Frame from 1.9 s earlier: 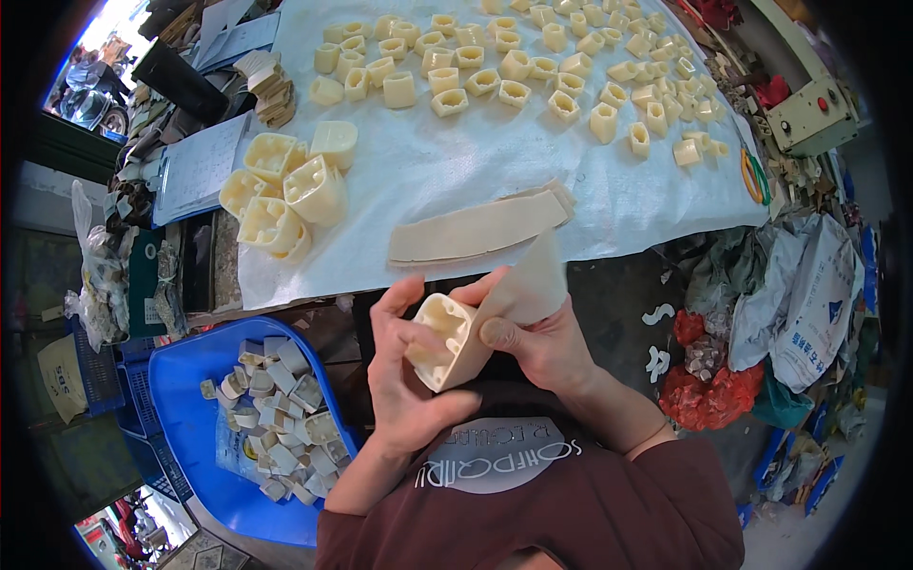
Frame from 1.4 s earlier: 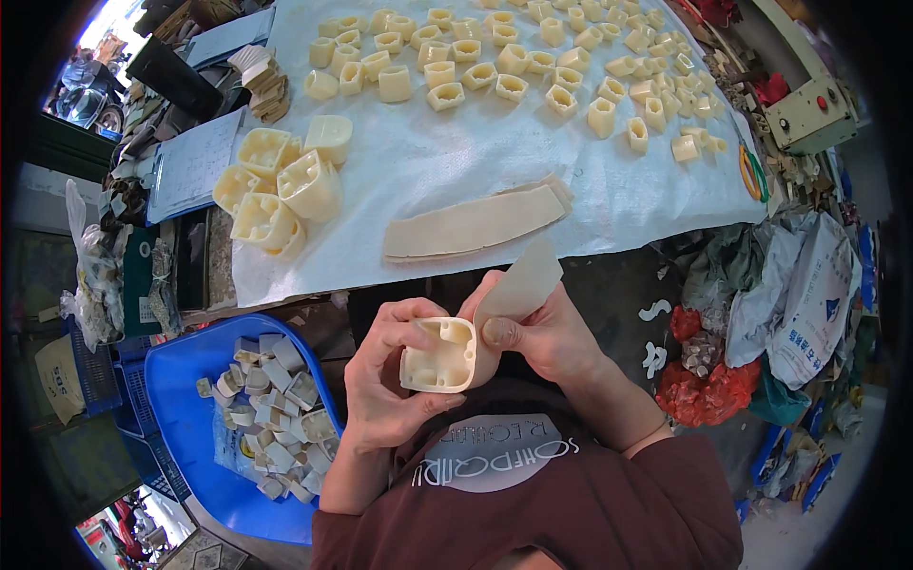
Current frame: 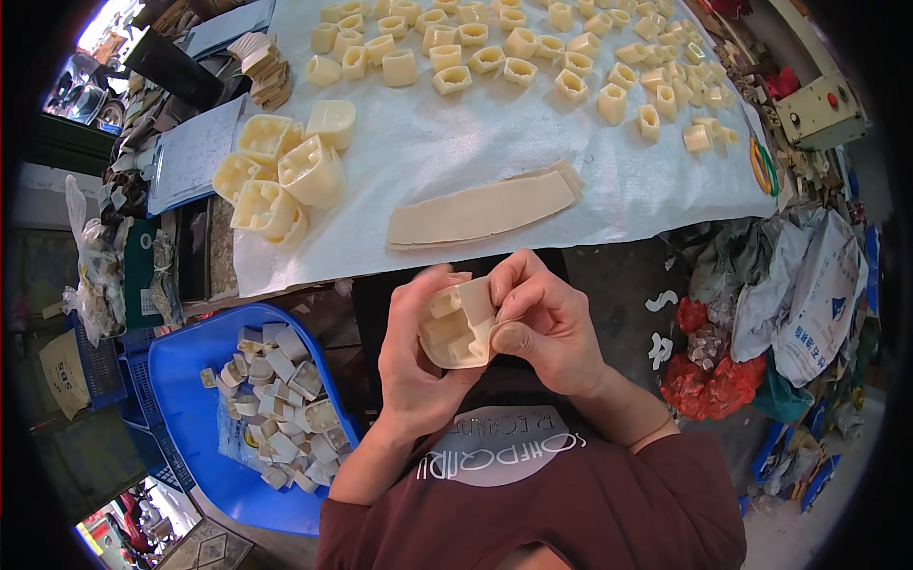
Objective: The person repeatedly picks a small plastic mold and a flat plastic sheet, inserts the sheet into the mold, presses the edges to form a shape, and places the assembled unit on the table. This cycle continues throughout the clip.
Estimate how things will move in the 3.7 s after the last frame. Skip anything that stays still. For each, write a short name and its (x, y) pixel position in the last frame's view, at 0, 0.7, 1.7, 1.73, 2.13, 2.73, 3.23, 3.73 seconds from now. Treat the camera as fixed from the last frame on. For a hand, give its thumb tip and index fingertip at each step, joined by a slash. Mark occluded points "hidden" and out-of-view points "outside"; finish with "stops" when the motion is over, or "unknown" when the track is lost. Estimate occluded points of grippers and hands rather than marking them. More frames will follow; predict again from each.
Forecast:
cream plastic heel-shaped mold: (456, 325) (480, 352) (460, 300) (456, 300) (457, 306) (454, 322) (468, 335) (456, 320)
beige wrapping strip: (479, 311) (492, 353) (487, 327) (487, 327) hidden hidden hidden hidden
left hand: (498, 350)/(437, 272) (515, 386)/(481, 314) (477, 342)/(422, 249) (468, 338)/(417, 247) (446, 341)/(428, 242) (437, 306)/(445, 248) (374, 303)/(448, 243) (428, 284)/(428, 241)
right hand: (491, 343)/(502, 323) (505, 367)/(462, 269) (484, 316)/(451, 255) (483, 317)/(449, 256) (465, 355)/(458, 256) (456, 373)/(446, 276) (487, 267)/(453, 282) (471, 310)/(441, 268)

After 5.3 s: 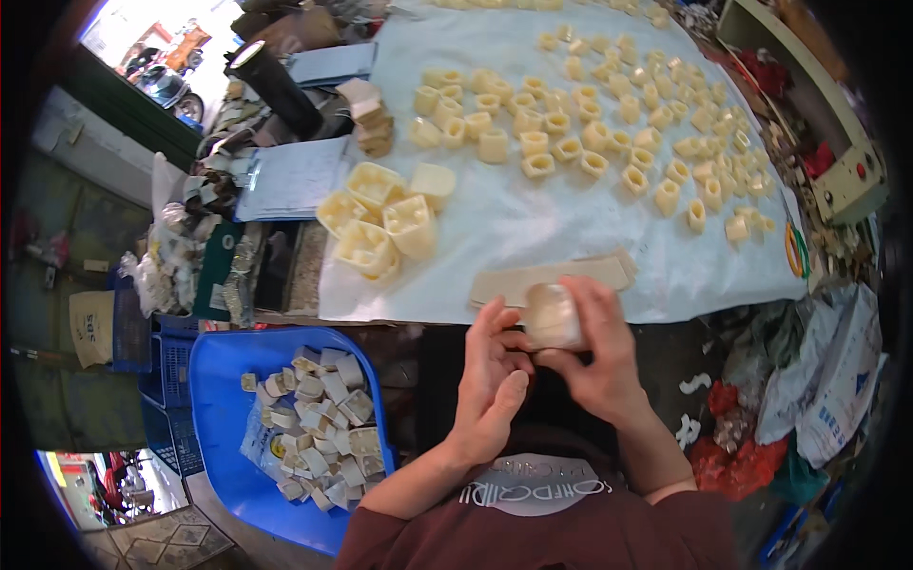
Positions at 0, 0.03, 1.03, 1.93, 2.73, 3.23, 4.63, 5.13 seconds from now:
cream plastic heel-shaped mold: (553, 316) (563, 314) (525, 360) (534, 368) (334, 372) hidden hidden hidden
beige wrapping strip: (559, 333) (569, 334) (528, 339) (533, 347) (338, 373) hidden hidden hidden
beige wrapping strip: hidden hidden hidden hidden hidden (554, 281) (697, 252) (701, 297)
left hand: (522, 372)/(496, 299) (528, 371)/(504, 300) (534, 374)/(515, 315) (538, 375)/(538, 332) (318, 378)/(309, 365) (293, 420)/(263, 410) (519, 318)/(530, 294) (383, 266)/(360, 219)
right hand: (544, 353)/(569, 282) (549, 355)/(571, 284) (546, 373)/(542, 332) (558, 358)/(536, 334) (554, 322)/(549, 291) (538, 300)/(536, 290) (750, 239)/(756, 237) (751, 272)/(756, 254)

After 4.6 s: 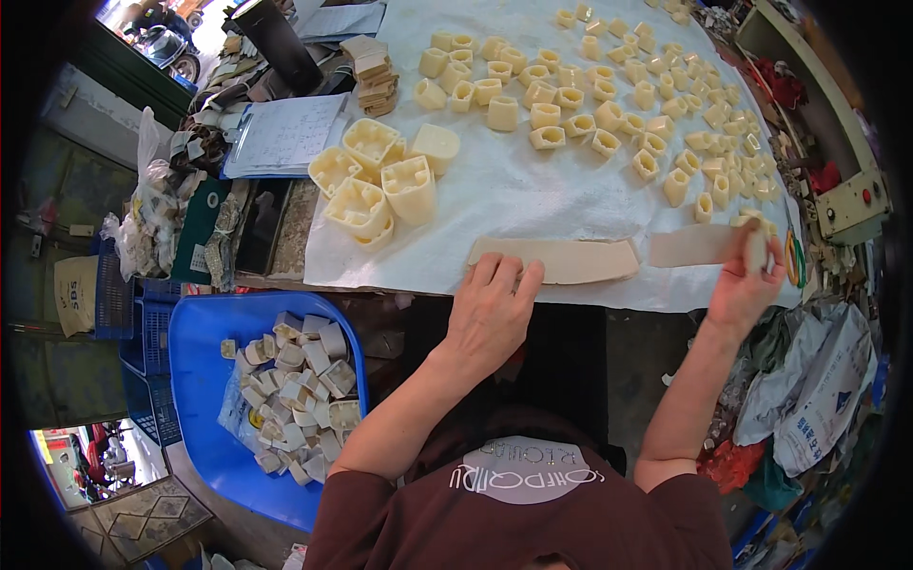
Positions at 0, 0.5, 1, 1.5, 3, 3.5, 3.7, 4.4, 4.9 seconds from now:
cream plastic heel-shaped mold: (357, 207) (360, 205) (347, 218) (358, 221) (360, 307) (480, 314) (485, 344) (498, 352) (503, 354)
beige wrapping strip: (702, 245) (710, 290) (695, 303) (628, 319) (474, 325) (538, 342) (550, 345) (538, 368) (544, 364)
left hand: (516, 293)/(531, 269) (377, 229)/(356, 177) (363, 241)/(340, 189) (368, 248)/(353, 185) (376, 344)/(352, 248) (491, 346)/(451, 276) (508, 356)/(471, 297) (491, 383)/(506, 341) (495, 384)/(510, 341)
right hand: (756, 240)/(762, 239) (762, 272)/(767, 256) (734, 277)/(733, 264) (648, 303)/(639, 276) (478, 322)/(484, 308) (546, 353)/(534, 329) (552, 357)/(554, 346) (526, 373)/(540, 359) (527, 368)/(543, 359)

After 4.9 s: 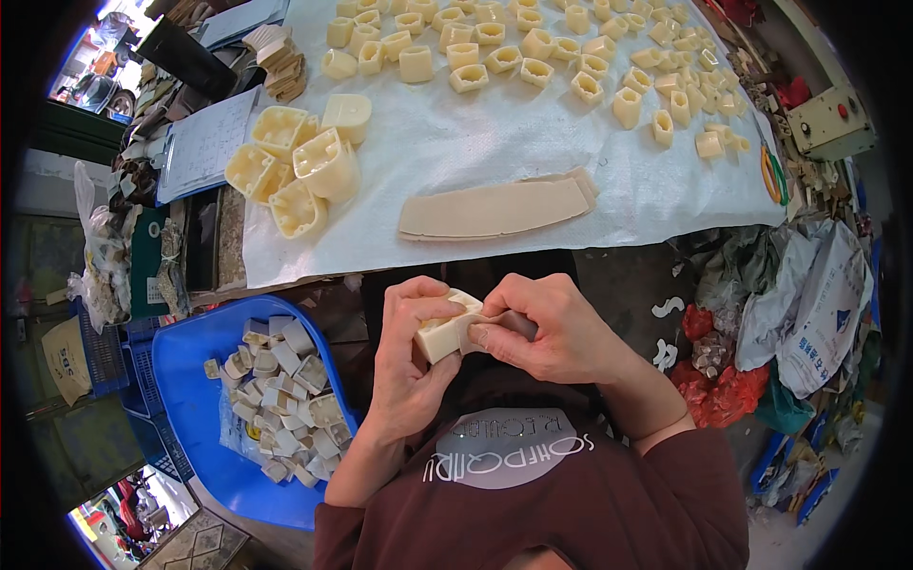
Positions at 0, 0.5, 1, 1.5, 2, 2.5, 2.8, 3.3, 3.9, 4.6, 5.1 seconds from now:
cream plastic heel-shaped mold: (448, 326) (442, 323) (435, 329) (446, 353) (459, 337) (466, 347) (457, 319) (471, 353) (465, 325) (491, 348) (488, 351)
beige wrapping strip: (499, 328) (495, 313) (491, 326) (515, 306) (537, 293) (535, 285) (533, 282) (511, 324) (497, 327) (499, 349) (518, 358)
left hand: (454, 357)/(456, 310) (477, 345)/(451, 312) (465, 367)/(449, 329) (463, 413)/(451, 372) (493, 382)/(464, 348) (482, 395)/(452, 375) (503, 360)/(445, 297) (498, 401)/(474, 350) (502, 349)/(435, 285) (523, 370)/(497, 323) (501, 399)/(489, 287)
right hand: (478, 338)/(496, 323) (478, 339)/(502, 296) (459, 379)/(446, 314) (500, 312)/(487, 297) (501, 314)/(482, 281) (508, 315)/(500, 283) (498, 312)/(501, 278) (509, 320)/(511, 308) (502, 330)/(516, 313) (516, 377)/(463, 269) (549, 388)/(464, 273)

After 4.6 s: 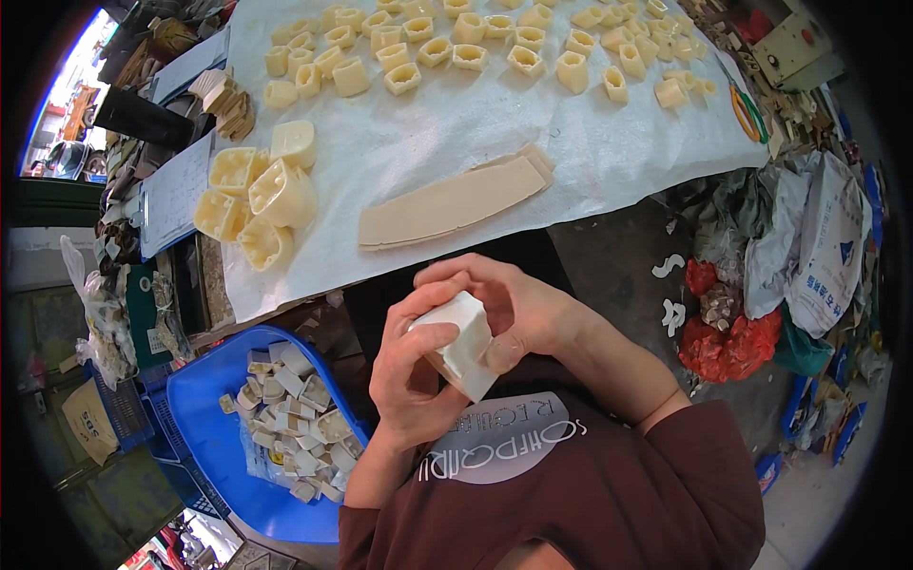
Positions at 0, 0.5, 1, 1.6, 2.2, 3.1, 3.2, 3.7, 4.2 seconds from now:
cream plastic heel-shaped mold: (456, 346) (455, 350) (448, 301) (423, 309) (426, 338) (434, 356) (420, 349) (436, 341) (424, 345)
beige wrapping strip: (465, 346) (487, 353) hidden hidden hidden hidden hidden hidden (427, 353)
left hand: (498, 362)/(452, 323) (480, 395)/(443, 287) (477, 359)/(397, 260) (423, 341)/(404, 266) (385, 335)/(400, 277) (404, 319)/(399, 265) (397, 319)/(391, 268) (415, 320)/(410, 281) (353, 317)/(395, 268)
right hand: (483, 373)/(420, 272) (518, 380)/(419, 277) (452, 321)/(421, 249) (432, 356)/(413, 263) (437, 380)/(407, 303) (432, 336)/(406, 315) (432, 340)/(396, 302) (453, 340)/(419, 299) (446, 372)/(391, 332)

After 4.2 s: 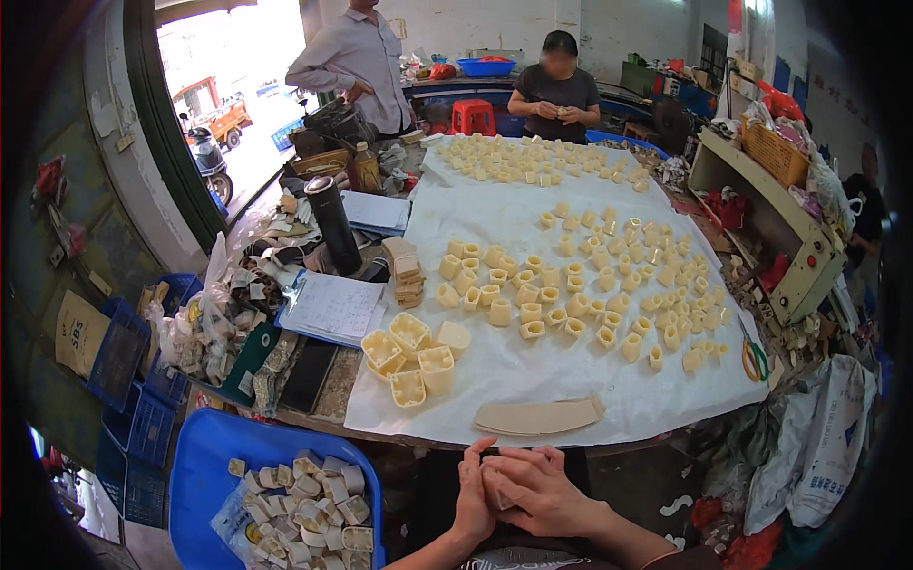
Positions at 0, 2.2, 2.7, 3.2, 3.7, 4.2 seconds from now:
cream plastic heel-shaped mold: (501, 490) (524, 470) (523, 473) (525, 476) (529, 485) (523, 463)
beige wrapping strip: (501, 496) (524, 455) (525, 458) (524, 457) (534, 495) (524, 468)
left hand: (464, 458)/(494, 443) (523, 479)/(519, 451) (525, 480)/(520, 450) (523, 475)/(534, 445) (527, 479)/(543, 459) (513, 441)/(525, 437)
right hand: (504, 514)/(493, 472) (540, 478)/(530, 448) (537, 480)/(531, 447) (541, 442)/(519, 440) (528, 463)/(520, 466) (540, 446)/(514, 432)

